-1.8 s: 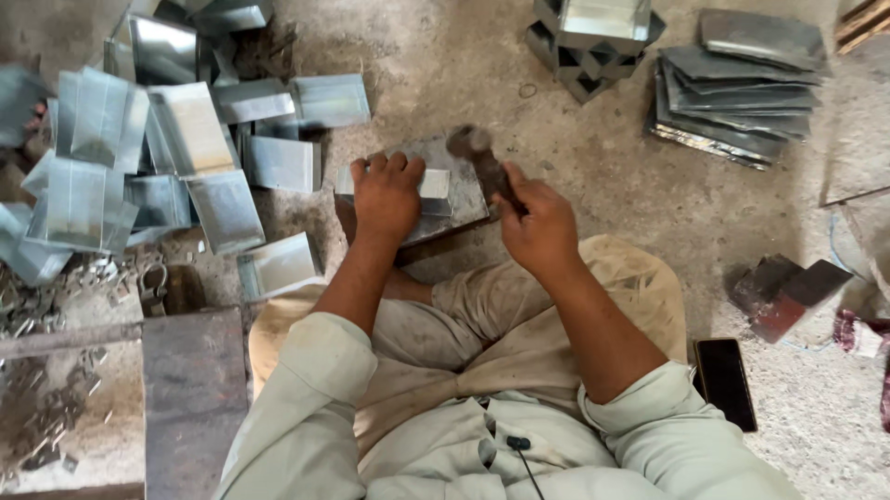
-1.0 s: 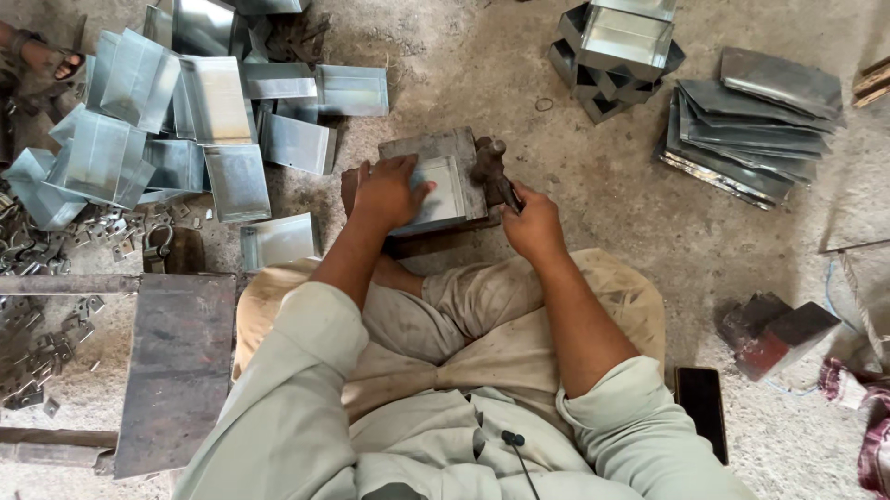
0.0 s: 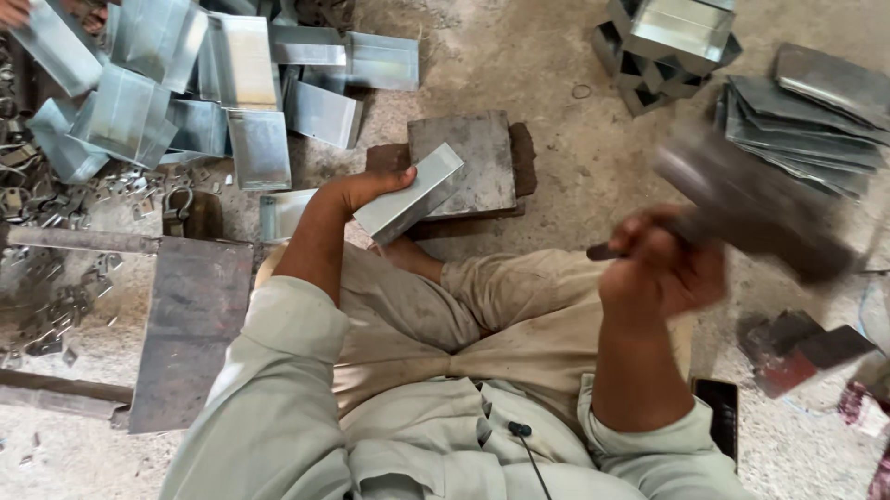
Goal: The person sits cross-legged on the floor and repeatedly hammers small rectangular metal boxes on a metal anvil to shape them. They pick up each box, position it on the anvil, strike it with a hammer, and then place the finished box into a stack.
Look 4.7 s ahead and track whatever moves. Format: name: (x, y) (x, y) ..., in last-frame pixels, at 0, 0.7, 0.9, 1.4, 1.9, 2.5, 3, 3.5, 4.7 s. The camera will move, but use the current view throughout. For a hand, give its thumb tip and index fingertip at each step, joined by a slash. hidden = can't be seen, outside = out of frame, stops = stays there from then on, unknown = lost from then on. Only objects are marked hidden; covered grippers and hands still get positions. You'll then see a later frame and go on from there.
hammer: (716, 222) (540, 162) (547, 149) (598, 158) (565, 144) (518, 145) (568, 133) (587, 91) (638, 146)
rectangular sheet metal box: (410, 194) (441, 171) (438, 174) (429, 193) (436, 161) (436, 161) (452, 149) (475, 146) (456, 164)
left hand: (410, 171)/(415, 196) (440, 215)/(421, 143) (446, 158)/(405, 130) (406, 187)/(381, 135) (441, 150)/(446, 142) (442, 147)/(442, 144) (432, 164)/(426, 140) (447, 153)/(434, 141) (457, 149)/(461, 144)
right hand: (648, 231)/(641, 224) (536, 183)/(555, 157) (544, 172)/(560, 148) (576, 164)/(580, 152) (557, 171)/(588, 134) (523, 176)/(538, 136) (558, 171)/(583, 129) (553, 115)/(550, 90) (596, 151)/(604, 156)

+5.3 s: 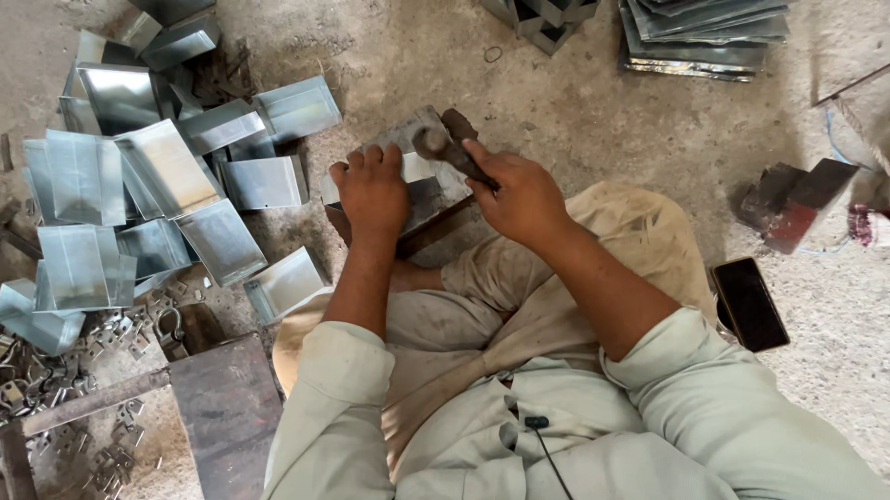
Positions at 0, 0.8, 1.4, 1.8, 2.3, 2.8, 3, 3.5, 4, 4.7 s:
hammer: (456, 156) (475, 169) (478, 162) (489, 156) (600, 234) (396, 178) (399, 190) (444, 155) (399, 163) (477, 187)
rectangular sheet metal box: (396, 174) (402, 176) (401, 177) (397, 157) (387, 149) (388, 143) (390, 145) (390, 201) (387, 209) (394, 235)
left hand: (390, 163)/(391, 159) (381, 170)/(384, 155) (416, 228)/(371, 147) (429, 213)/(340, 136) (431, 197)/(344, 142) (428, 191)/(341, 142) (428, 194)/(344, 143) (390, 195)/(352, 156) (379, 193)/(379, 193) (414, 253)/(364, 182)
right hand: (468, 180)/(464, 133) (477, 191)/(478, 158) (487, 186)/(483, 165) (488, 170)/(496, 137) (627, 189)/(634, 153) (459, 171)/(461, 133) (450, 185)/(455, 143) (511, 155)/(527, 97) (440, 172)/(442, 135) (496, 194)/(497, 169)

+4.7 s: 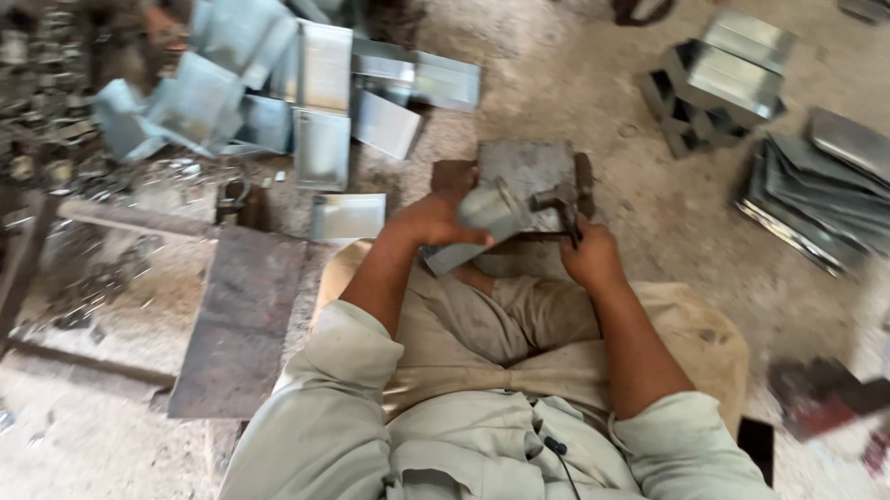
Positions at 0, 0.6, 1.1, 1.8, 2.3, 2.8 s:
hammer: (567, 222) (577, 240) (555, 229) stops
rectangular sheet metal box: (477, 222) (335, 20) hidden hidden hidden hidden
rectangular sheet metal box: (733, 83) (733, 83) (733, 83) hidden hidden (674, 125)
left hand: (489, 245)/(476, 167) (341, 46)/outside (464, 199)/(443, 162) (485, 184)/(458, 155) (486, 188)/(455, 154) (490, 189)/(458, 154)
right hand: (565, 240)/(576, 220) (567, 234)/(587, 211) (595, 219)/(613, 199) (663, 153)/(689, 137) unknown

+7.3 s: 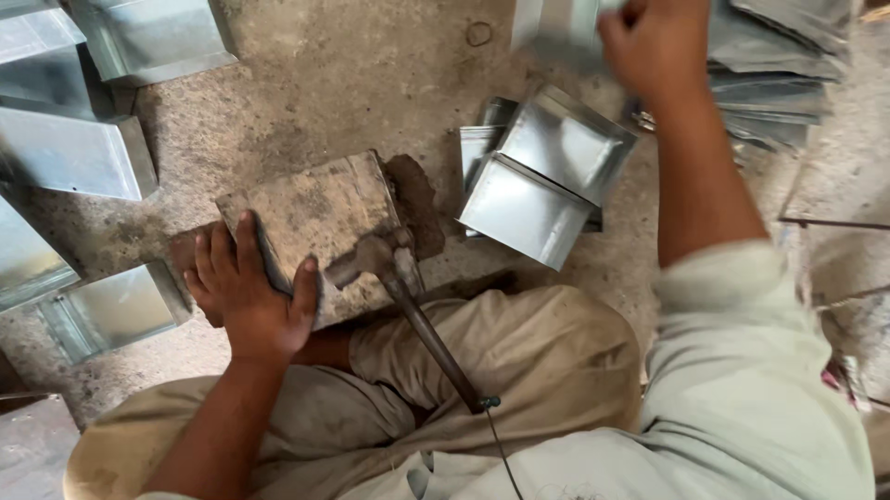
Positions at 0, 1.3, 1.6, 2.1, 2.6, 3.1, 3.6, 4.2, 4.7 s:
hammer: (410, 308) hidden (455, 303) (512, 306) (465, 411) (473, 376) (563, 392) (568, 349) outside
rectangular sheet metal box: hidden (398, 267) (325, 281) (320, 318) (341, 307) (339, 296) (364, 300) (373, 272) (314, 307)
left hand: (312, 265)/(245, 218) (412, 309)/(395, 283) (315, 306)/(304, 279) (297, 326)/(290, 292) (319, 308)/(327, 286) (316, 292)/(326, 271) (325, 283)/(319, 255) (366, 331)/(322, 226) (309, 319)/(311, 279)

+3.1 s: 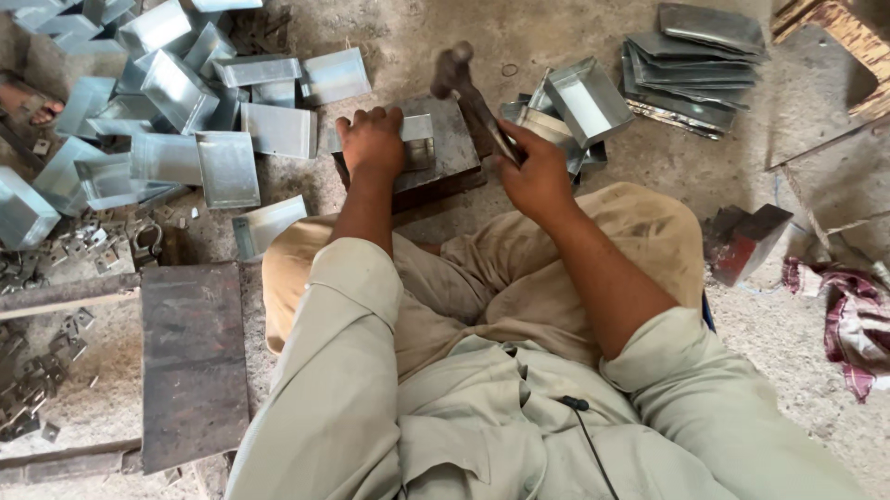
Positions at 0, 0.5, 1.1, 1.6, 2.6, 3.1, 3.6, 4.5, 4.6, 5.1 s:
hammer: (480, 114) (527, 85) (537, 99) (675, 78) (534, 21) (480, 100) (509, 101) (525, 70) (592, 20) (477, 89)
rectangular sheet metal box: (400, 143) (416, 147) (422, 132) (384, 158) (400, 96) (402, 93) (412, 121) (396, 124) stops
left hand: (387, 131)/(394, 125) (393, 130)/(390, 110) (416, 176)/(393, 103) (383, 141)/(382, 158) (423, 146)/(362, 71) (420, 148)/(363, 73) (425, 163)/(381, 104) (384, 106)/(391, 88) (394, 106)/(397, 97) (393, 111)/(395, 101)
right hand: (500, 157)/(503, 116) (511, 139)/(528, 100) (526, 134)/(541, 102) (578, 93)/(578, 78) (523, 80)/(544, 36) (483, 135)/(492, 106) (506, 126)/(504, 113) (523, 108)/(538, 84) (568, 66)/(583, 54) (486, 124)/(492, 90)

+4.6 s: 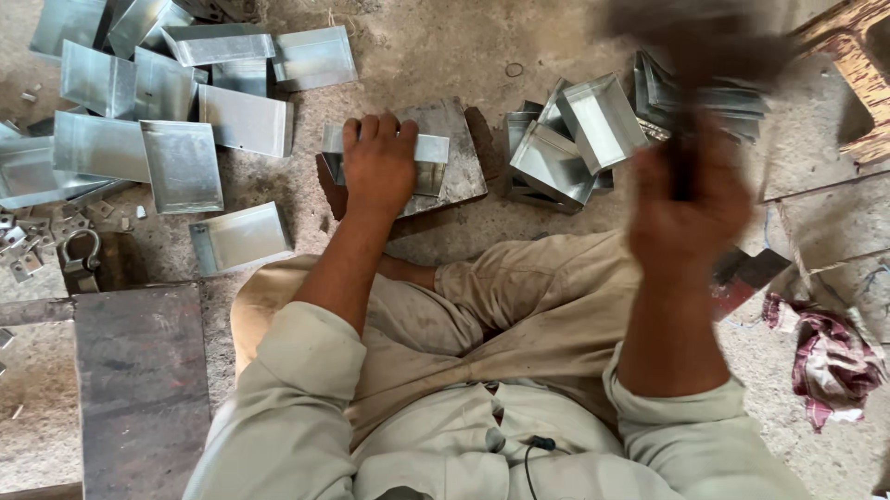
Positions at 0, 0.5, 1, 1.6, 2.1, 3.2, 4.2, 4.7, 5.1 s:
hammer: (687, 111) (507, 135) (495, 140) (485, 168) (494, 155) (786, 233) (492, 177) (522, 125) (572, 136)
rectangular sheet metal box: (406, 156) (403, 155) (400, 156) (403, 166) (401, 160) (378, 188) (389, 168) (399, 135) (407, 127)
left hand: (404, 140)/(408, 129) (401, 143)/(405, 132) (398, 144)/(402, 133) (402, 153)/(383, 119) (401, 213)/(380, 126) (376, 172)/(377, 187) (391, 200)/(345, 111) (421, 191)/(357, 109) (422, 191)/(365, 109)
right hand: (642, 153)/(662, 142) (514, 177)/(525, 139) (499, 175)/(508, 139) (495, 202)/(496, 183) (501, 194)/(506, 158) (704, 209)/(751, 198) (489, 204)/(489, 180) (529, 181)/(542, 148) (547, 187)/(562, 149)

